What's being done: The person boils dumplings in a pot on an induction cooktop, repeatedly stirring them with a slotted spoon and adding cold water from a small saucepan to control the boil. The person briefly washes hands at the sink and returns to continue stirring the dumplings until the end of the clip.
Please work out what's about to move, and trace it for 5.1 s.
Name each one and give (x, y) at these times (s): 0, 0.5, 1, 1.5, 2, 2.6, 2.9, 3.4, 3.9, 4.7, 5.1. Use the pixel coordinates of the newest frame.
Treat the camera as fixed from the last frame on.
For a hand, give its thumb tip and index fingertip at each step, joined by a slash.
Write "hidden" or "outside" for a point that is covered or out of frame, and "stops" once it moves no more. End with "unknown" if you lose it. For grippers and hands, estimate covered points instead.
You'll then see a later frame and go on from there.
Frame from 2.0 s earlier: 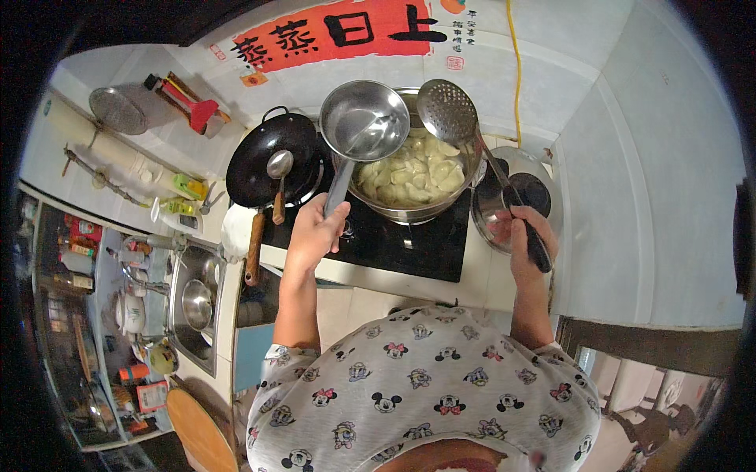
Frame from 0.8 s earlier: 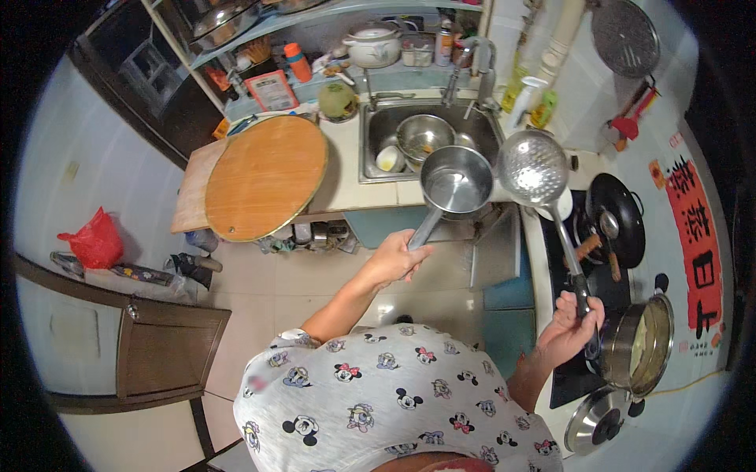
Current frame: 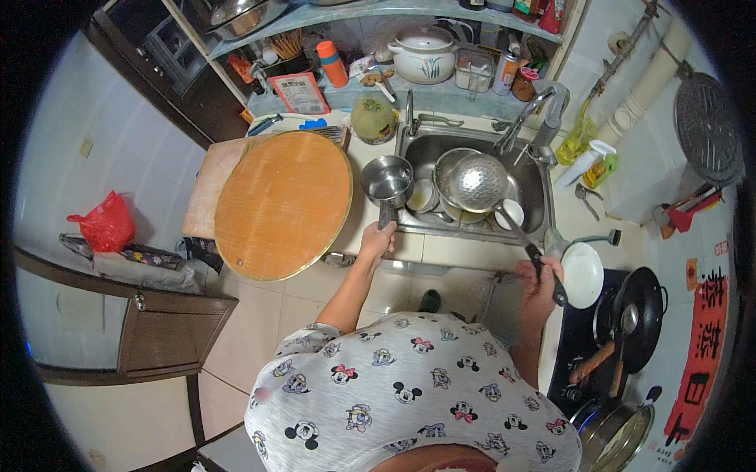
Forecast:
small steel saucepan: (387, 182) (369, 167) (368, 175) (376, 170) stops
steel slotted spoon with black handle: (477, 183) (415, 160) (363, 143) (368, 152) stops
left hand: (396, 222)/(392, 229) (381, 210)/(380, 218) (362, 224)/(370, 238) (361, 262)/(361, 264) (374, 232)/(386, 237) (439, 209)/(415, 231) (524, 295)/(493, 314) (574, 419)/(571, 418) (595, 418)/(591, 412) (597, 428)/(595, 424) (595, 423)/(594, 418)
right hand: (548, 268)/(542, 260) (490, 215)/(484, 209) (413, 194)/(411, 189) (398, 223)/(399, 214) (434, 257)/(421, 249) (411, 268)/(409, 262) (480, 354)/(482, 341) (561, 438)/(564, 439) (588, 438)/(587, 440) (594, 445)/(587, 448) (587, 443)/(586, 444)

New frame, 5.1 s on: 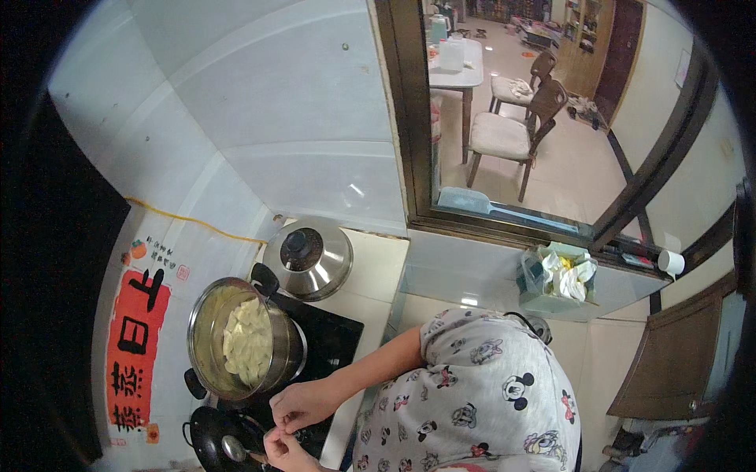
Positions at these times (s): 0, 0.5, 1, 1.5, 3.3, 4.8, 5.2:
left hand: (281, 429)/(281, 428) (305, 449)/(304, 453) (314, 466)/(311, 468) outside outside outside outside
right hand: (293, 432)/(292, 426) (315, 451)/(301, 453) (318, 463)/(307, 467) outside outside outside outside

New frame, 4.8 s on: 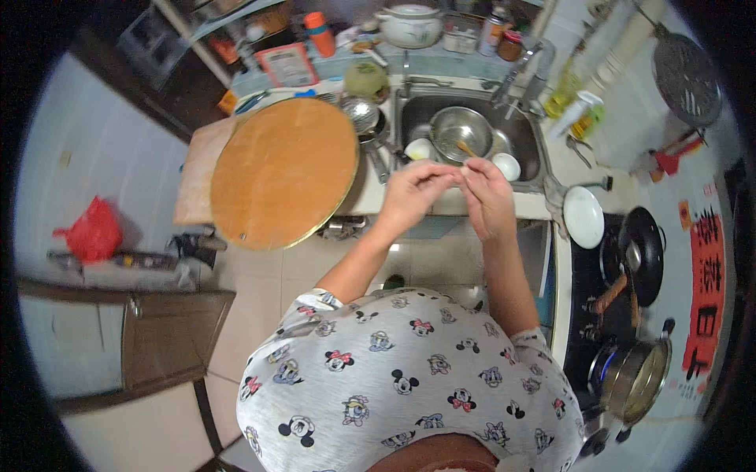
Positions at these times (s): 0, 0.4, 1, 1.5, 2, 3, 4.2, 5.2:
steel slotted spoon with black handle: (358, 116) (358, 116) (358, 116) (358, 116) (358, 116) (361, 115) (698, 304) (661, 396)
left hand: (451, 181)/(456, 175) (432, 142)/(436, 138) (440, 136)/(441, 134) (445, 120)/(448, 118) (450, 123)/(447, 120) (417, 118)/(416, 118) (553, 225)/(552, 221) (625, 340)/(631, 338)
right hand: (471, 177)/(470, 164) (451, 141)/(451, 130) (453, 135)/(455, 128) (461, 114)/(459, 104) (470, 111)/(459, 104) (423, 156)/(424, 163) (604, 418)/(604, 415) (625, 438)/(625, 434)

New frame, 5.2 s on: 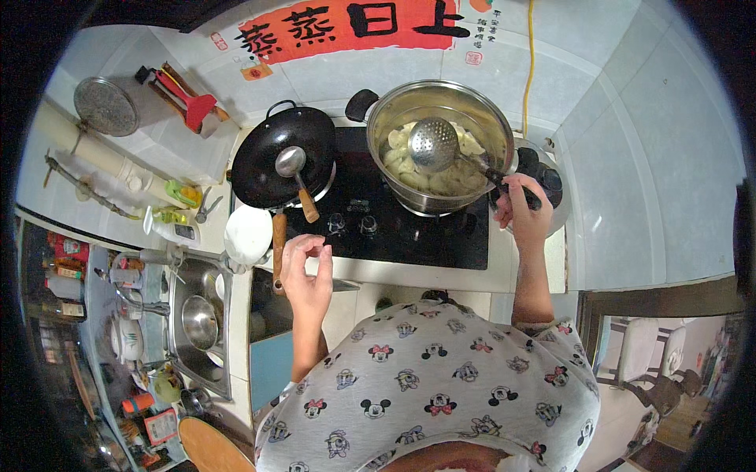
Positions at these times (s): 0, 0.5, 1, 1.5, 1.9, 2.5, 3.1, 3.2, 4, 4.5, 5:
steel slotted spoon with black handle: (433, 144) (440, 138) (447, 129) (424, 159) (447, 132) (445, 151) (442, 155) (442, 155) (451, 125) (446, 148) (446, 152)
left hand: (325, 248)/(320, 243) (325, 248)/(318, 241) (336, 249)/(330, 234) (309, 252)/(303, 246) (291, 259)/(276, 252) stops
right hand: (513, 183)/(507, 181) (486, 189)/(485, 183) (521, 206)/(516, 201) (501, 198)/(494, 196) (479, 210)/(478, 203) (521, 187)/(515, 182) (503, 180)/(502, 181) (502, 181)/(499, 180) (506, 215)/(503, 208) (493, 190)/(492, 186) (493, 185)/(492, 183)

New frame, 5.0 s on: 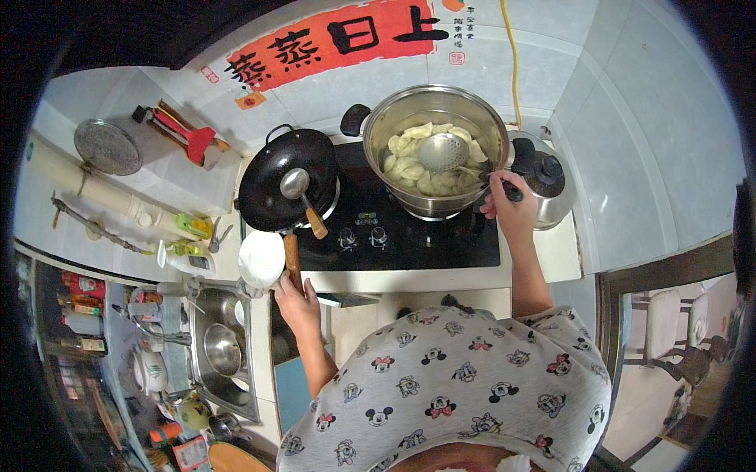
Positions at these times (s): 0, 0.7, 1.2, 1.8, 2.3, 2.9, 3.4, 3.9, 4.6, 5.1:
steel slotted spoon with black handle: (443, 152) (442, 100) (449, 117) (451, 116) (451, 114) (451, 115) (451, 115) (451, 113) (459, 115) (446, 112)
left hand: (307, 281)/(287, 272) (322, 271)/(310, 262) (340, 268)/(330, 258) (341, 271)/(334, 263) (342, 273)/(336, 267) (341, 277)/(334, 269) (343, 275)/(336, 267) (345, 275)/(335, 282) (357, 279)/(354, 279) (375, 262)/(371, 257)
right hand: (494, 179)/(493, 177) (491, 218)/(490, 210) (490, 228)/(490, 220) (495, 224)/(494, 214) (494, 225)/(493, 215) unknown

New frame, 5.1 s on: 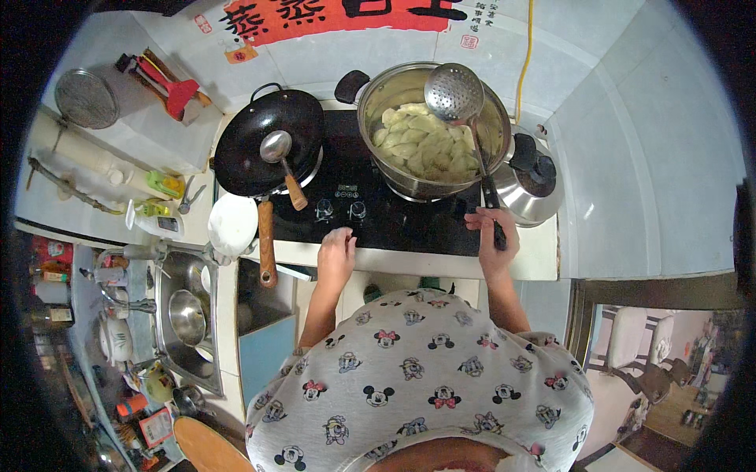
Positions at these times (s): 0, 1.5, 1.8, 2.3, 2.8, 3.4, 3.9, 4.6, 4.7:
steel slotted spoon with black handle: (454, 93) (480, 86) (482, 86) (476, 105) (442, 131) (442, 128) (479, 132) (425, 142) (425, 140)
left hand: (353, 239)/(349, 233) (361, 213)/(353, 209) (360, 218)/(350, 206) (355, 244)/(347, 246) (356, 251)/(348, 254) (357, 253)/(351, 255) stops
right hand: (490, 217)/(487, 210) (534, 221)/(529, 214) (535, 217)/(531, 212) (538, 200)/(535, 193) (514, 182)/(509, 177) (491, 168)/(488, 163) (506, 187)/(507, 180) (494, 174)/(490, 169) (492, 173)/(488, 169)

